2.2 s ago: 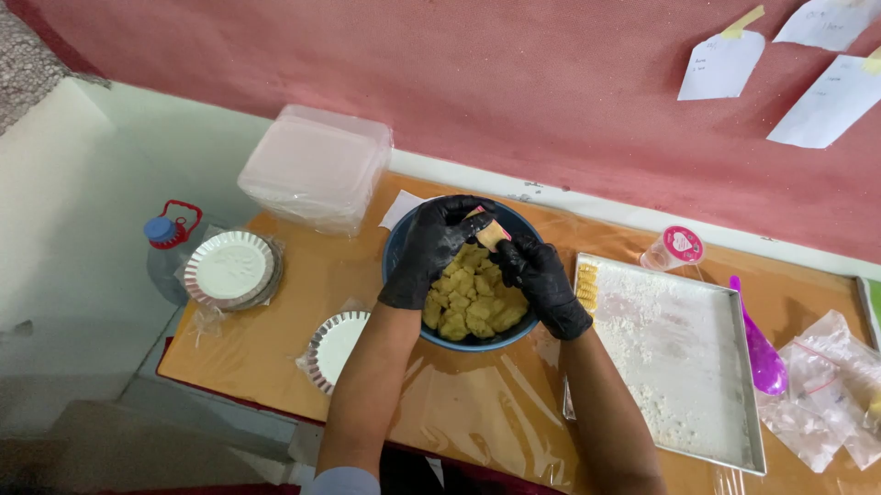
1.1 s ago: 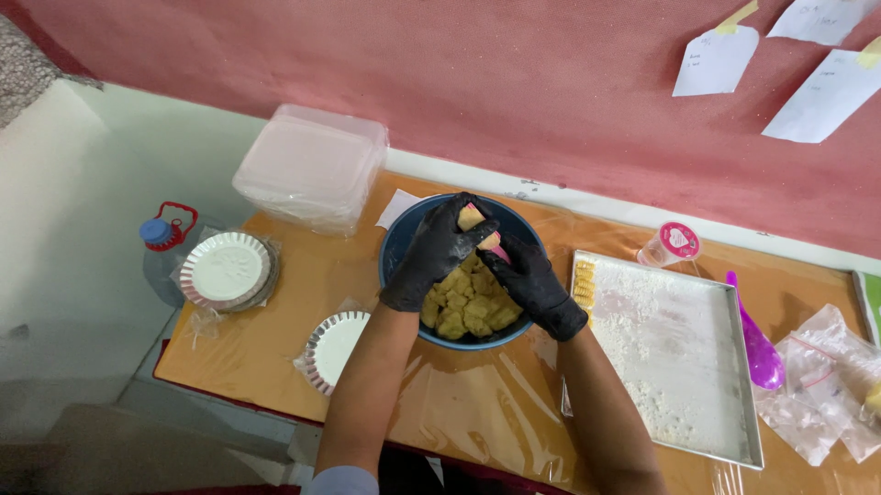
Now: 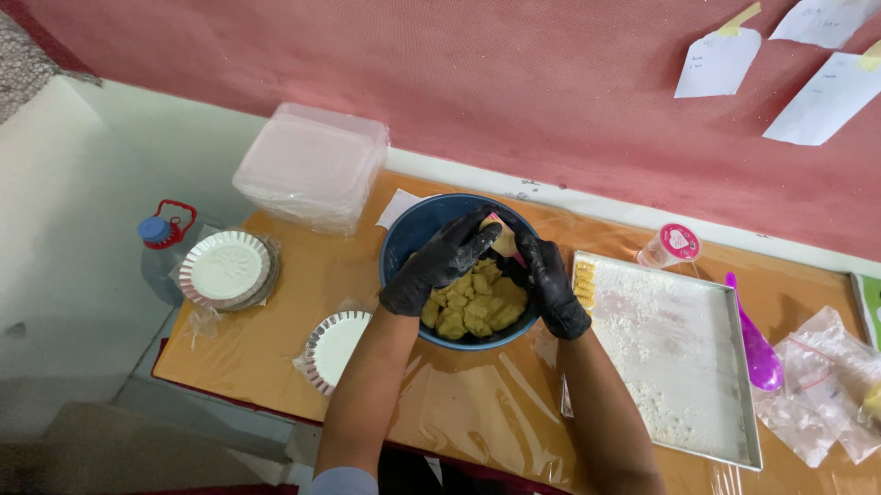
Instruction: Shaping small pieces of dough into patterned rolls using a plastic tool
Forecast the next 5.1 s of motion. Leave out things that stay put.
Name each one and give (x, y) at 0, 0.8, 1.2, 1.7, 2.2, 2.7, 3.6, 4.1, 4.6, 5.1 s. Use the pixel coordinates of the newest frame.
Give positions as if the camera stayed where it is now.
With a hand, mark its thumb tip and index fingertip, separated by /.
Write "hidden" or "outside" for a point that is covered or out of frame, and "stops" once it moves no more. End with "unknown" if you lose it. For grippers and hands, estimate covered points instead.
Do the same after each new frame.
pink ridged plastic paddle: (507, 243) (510, 239) (498, 219) (495, 215) (495, 217) (496, 219) (493, 213) (490, 215) (485, 214) (481, 218)
small piece of yellow dough: (501, 238) (506, 233) (489, 208) (488, 202) (488, 205) (491, 206) (487, 201) (484, 201) (479, 203) (474, 206)
left hand: (487, 245)/(501, 229) (503, 226)/(509, 200) (486, 203)/(483, 204) (491, 204)/(487, 185) (493, 210)/(489, 192) (492, 216)/(490, 195) (486, 209)/(485, 207) (495, 216)/(490, 213) (498, 219)/(491, 219) (494, 223)/(486, 218)
right hand: (508, 236)/(504, 262) (504, 248)/(500, 240) (513, 237)/(502, 226) (511, 245)/(500, 245) (510, 248)/(500, 260) (506, 251)/(500, 263) (506, 247)/(497, 243) (499, 242)/(488, 236) (501, 253)/(490, 249) (498, 256)/(484, 253)

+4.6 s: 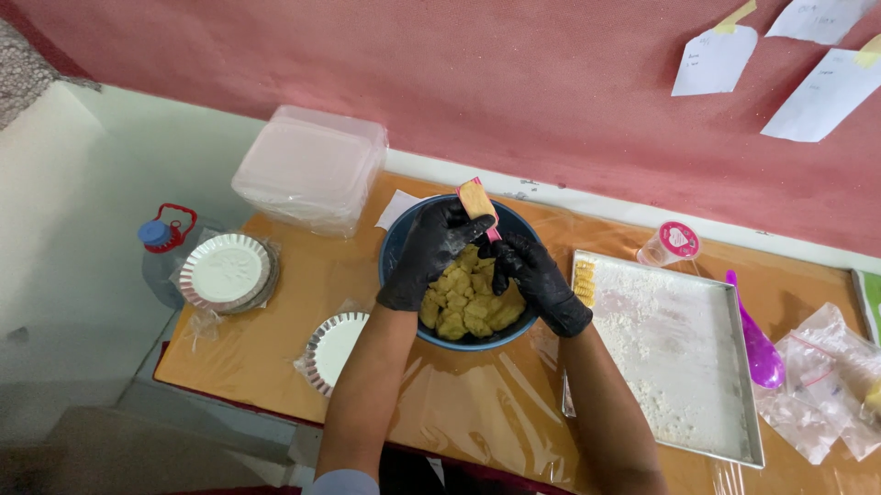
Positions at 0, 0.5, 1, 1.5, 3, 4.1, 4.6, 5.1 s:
left hand: (496, 219)/(490, 219) (493, 223)/(485, 218) (498, 215)/(489, 204) (478, 202)/(465, 171) (461, 194)/(464, 182) (478, 198)/(471, 197) (488, 195)/(479, 194) (491, 207)/(482, 202)

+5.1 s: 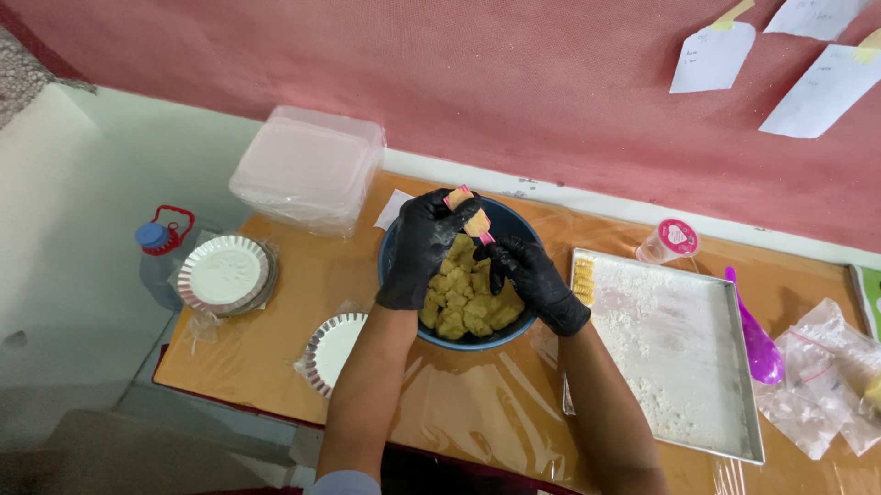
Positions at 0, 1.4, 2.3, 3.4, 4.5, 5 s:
pink ridged plastic paddle: (475, 221) (475, 217) (475, 217) (476, 215) (475, 213) (487, 206)
small piece of yellow dough: (468, 212) (469, 206) (467, 204) (469, 206) (467, 202) (482, 197)
left hand: (486, 206)/(477, 201) (488, 208)/(483, 215) (493, 208)/(486, 214) (493, 226)/(484, 219) (493, 216)/(481, 206) (507, 223)/(453, 148)
right hand: (492, 248)/(479, 254) (498, 252)/(485, 250) (496, 249)/(484, 253) (499, 251)/(484, 246) (494, 244)/(483, 247) (503, 240)/(486, 227)

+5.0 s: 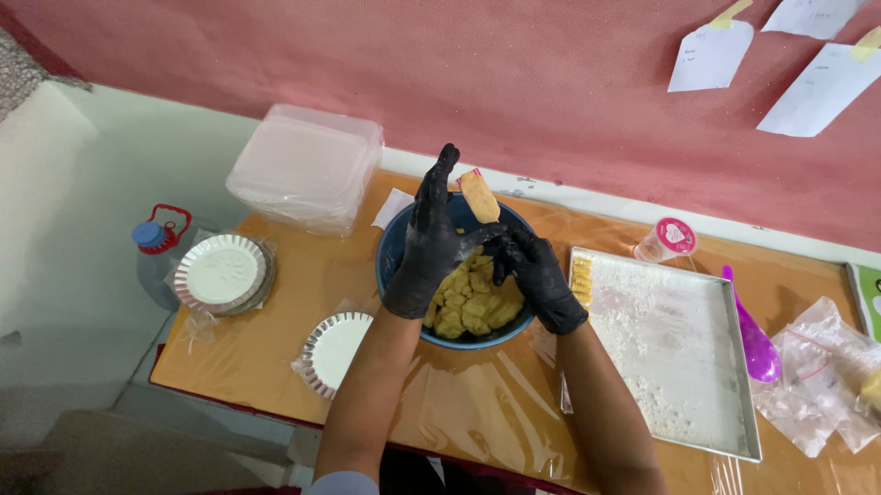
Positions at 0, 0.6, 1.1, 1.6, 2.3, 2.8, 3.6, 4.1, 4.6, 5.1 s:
pink ridged plastic paddle: (485, 206) (481, 207) (479, 210) (478, 210) (473, 213) (473, 217) stops
small piece of yellow dough: (479, 197) (477, 199) (474, 199) (473, 204) (465, 199) (462, 200) stops
left hand: (505, 223)/(451, 148) (507, 226)/(464, 158) (492, 221)/(452, 156) (497, 226)/(460, 159) (483, 212)/(448, 160) (473, 199)/(448, 161) (475, 206)/(439, 161) (467, 200)/(432, 164) (478, 208)/(442, 162) (464, 196)/(430, 162)
right hand: (500, 240)/(484, 227) (498, 242)/(488, 235) (492, 244)/(481, 239) (490, 246)/(478, 242) (490, 247)/(483, 245) (489, 252)/(481, 248) (487, 248)/(482, 258) (485, 253)/(479, 258) (488, 249)/(483, 252) (489, 251)/(485, 259)

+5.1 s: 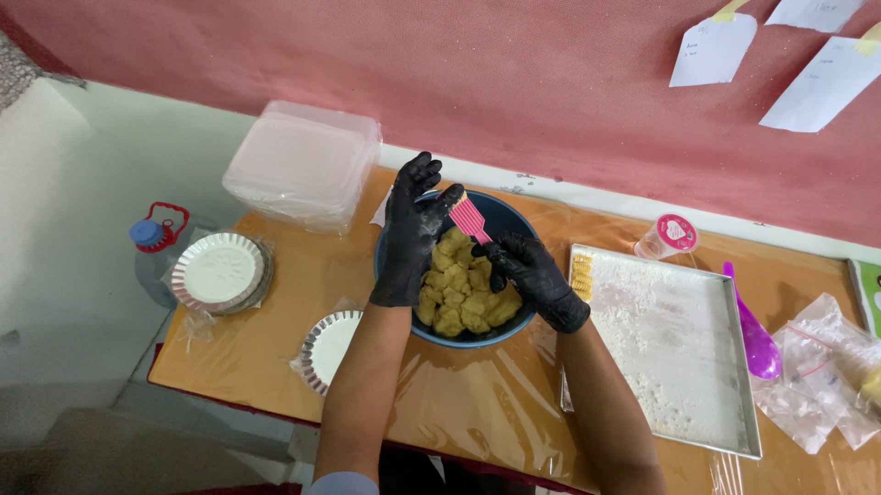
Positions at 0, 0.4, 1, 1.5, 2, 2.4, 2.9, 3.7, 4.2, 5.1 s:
pink ridged plastic paddle: (468, 216) (478, 203) (488, 198) (500, 224) (506, 230) (507, 238) (509, 234) (504, 222) (502, 226) (503, 229)
small piece of yellow dough: (457, 199) (467, 182) (501, 183) (518, 223) (528, 234) (534, 236) (540, 227) (616, 265) (574, 362) hidden
left hand: (463, 192)/(428, 158) (444, 182)/(428, 158) (477, 214)/(473, 197) (491, 225)/(491, 215) (492, 232)/(495, 223) (495, 235)/(500, 228) (490, 233)/(496, 221) (489, 224)/(490, 210) (483, 229)/(485, 216) (485, 231)/(486, 219)
right hand: (488, 248)/(484, 256) (493, 238)/(485, 238) (478, 242)/(476, 233) (520, 235)/(536, 200) (508, 238)/(517, 222) (510, 240)/(520, 220) (524, 234)/(534, 213) (609, 268)/(619, 253) (583, 371)/(581, 356) (572, 366)/(571, 357)

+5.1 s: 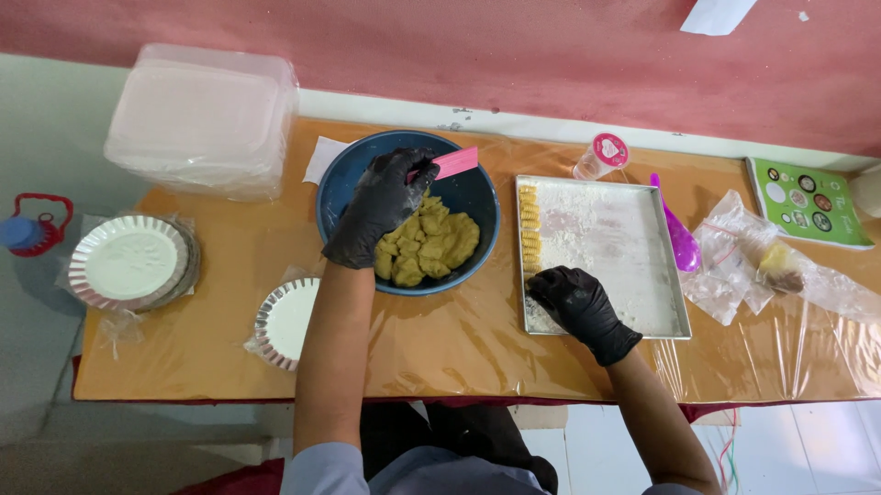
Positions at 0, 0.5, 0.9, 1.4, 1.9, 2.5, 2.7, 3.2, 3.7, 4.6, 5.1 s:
pink ridged plastic paddle: (452, 164) (451, 162) (452, 162) (394, 99) (397, 95) (390, 95) (411, 112) (435, 126) (438, 134) (420, 123) (433, 135)
small piece of yellow dough: hidden hidden hidden hidden hidden (419, 175) (440, 170) (449, 161) (458, 163) (494, 141) (478, 150)
left hand: (434, 168)/(432, 155) (434, 167)/(431, 154) (433, 164)/(432, 152) (384, 120)/(383, 116) (389, 118)/(387, 111) (382, 136)/(392, 117) (435, 144)/(427, 129) (470, 166)/(464, 143) (464, 170)/(454, 151) (420, 140)/(413, 134) (432, 148)/(430, 148)
right hand: (533, 289)/(532, 281) (536, 285)/(535, 280) (545, 261)/(541, 251) (437, 218)/(430, 203) (380, 231)/(382, 212) (416, 194)/(417, 166) (442, 181)/(448, 154) (458, 170)/(463, 148) (464, 169)/(472, 148) (493, 142)/(506, 132) (477, 151)/(488, 141)

